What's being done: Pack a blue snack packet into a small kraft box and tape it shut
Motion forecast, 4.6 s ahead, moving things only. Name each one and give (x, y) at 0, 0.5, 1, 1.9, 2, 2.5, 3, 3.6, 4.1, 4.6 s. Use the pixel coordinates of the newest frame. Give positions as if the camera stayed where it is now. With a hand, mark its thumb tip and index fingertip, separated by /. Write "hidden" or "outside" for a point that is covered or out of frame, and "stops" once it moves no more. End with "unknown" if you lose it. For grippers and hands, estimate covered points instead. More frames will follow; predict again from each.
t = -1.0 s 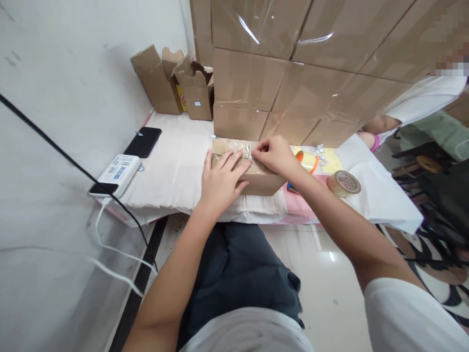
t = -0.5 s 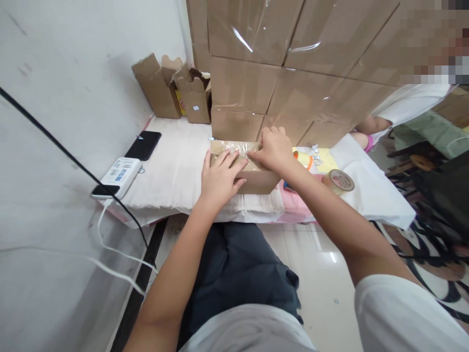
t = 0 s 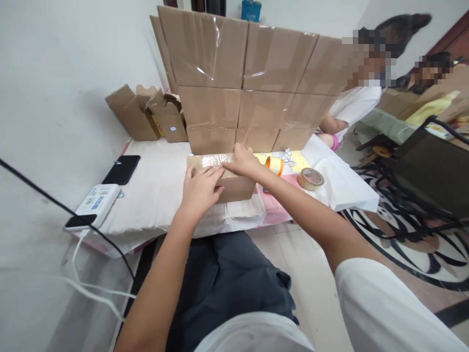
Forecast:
small taped kraft box: (224, 179) (223, 174) (223, 169) (216, 179) (214, 181) (217, 186) (217, 185) (216, 182) stops
small white sticker: hidden hidden hidden (279, 180) (265, 192) (243, 201) (238, 205) (239, 207) (238, 207) hidden
left hand: (222, 185)/(228, 171) (225, 185)/(228, 172) (228, 184)/(231, 165) (210, 168)/(212, 170) (210, 170)/(211, 171) (205, 169)/(207, 174) (207, 174)/(209, 180) (237, 208)/(224, 187) (237, 208)/(221, 189) (234, 212)/(204, 194)
right hand: (223, 164)/(233, 154) (279, 132)/(276, 133) (295, 160)/(293, 160) (282, 176)/(281, 178) (268, 189)/(268, 191) (243, 199)/(244, 200) (239, 202)/(246, 196) (237, 204)/(239, 191) (238, 205)/(241, 194) (234, 207)/(238, 186)

